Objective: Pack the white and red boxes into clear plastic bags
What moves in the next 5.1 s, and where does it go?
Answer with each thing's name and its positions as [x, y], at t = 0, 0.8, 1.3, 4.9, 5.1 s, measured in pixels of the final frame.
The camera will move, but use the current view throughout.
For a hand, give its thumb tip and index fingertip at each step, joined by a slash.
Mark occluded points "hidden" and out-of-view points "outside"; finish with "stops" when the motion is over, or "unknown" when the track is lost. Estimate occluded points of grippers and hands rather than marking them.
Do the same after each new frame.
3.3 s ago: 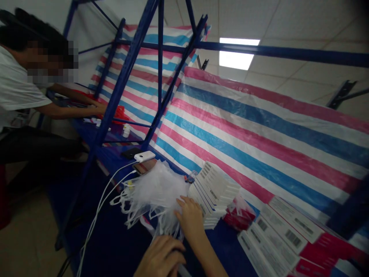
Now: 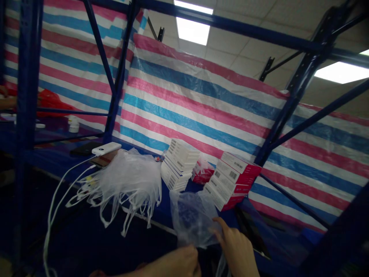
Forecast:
clear plastic bag: [194, 219] [197, 218] [201, 220] [207, 214] [218, 217]
left hand: [197, 273]/[198, 271] [185, 235]/[192, 221] [198, 259]/[204, 252] [199, 208]/[207, 202] [210, 209]/[220, 200]
right hand: [215, 226]/[215, 221] [206, 237]/[203, 223] [217, 234]/[208, 220] [215, 224]/[201, 199] [228, 164]/[226, 150]

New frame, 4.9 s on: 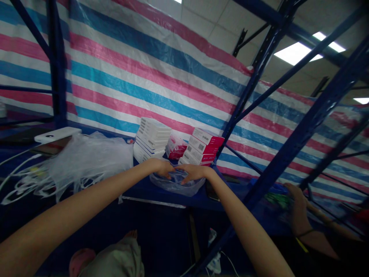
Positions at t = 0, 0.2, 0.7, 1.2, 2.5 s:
clear plastic bag: [176, 182] [181, 182] [176, 179] [172, 181] [169, 171]
white and red box: [208, 138] [208, 138] [208, 138] [194, 162] [173, 169]
left hand: [170, 178]/[177, 173] [175, 177]/[185, 168] [159, 160]/[157, 164] [158, 157]/[151, 162] [173, 176]/[179, 167]
right hand: [182, 188]/[172, 171] [193, 137]/[192, 125] [204, 138]/[209, 140] [207, 161]/[200, 150] [176, 170]/[177, 160]

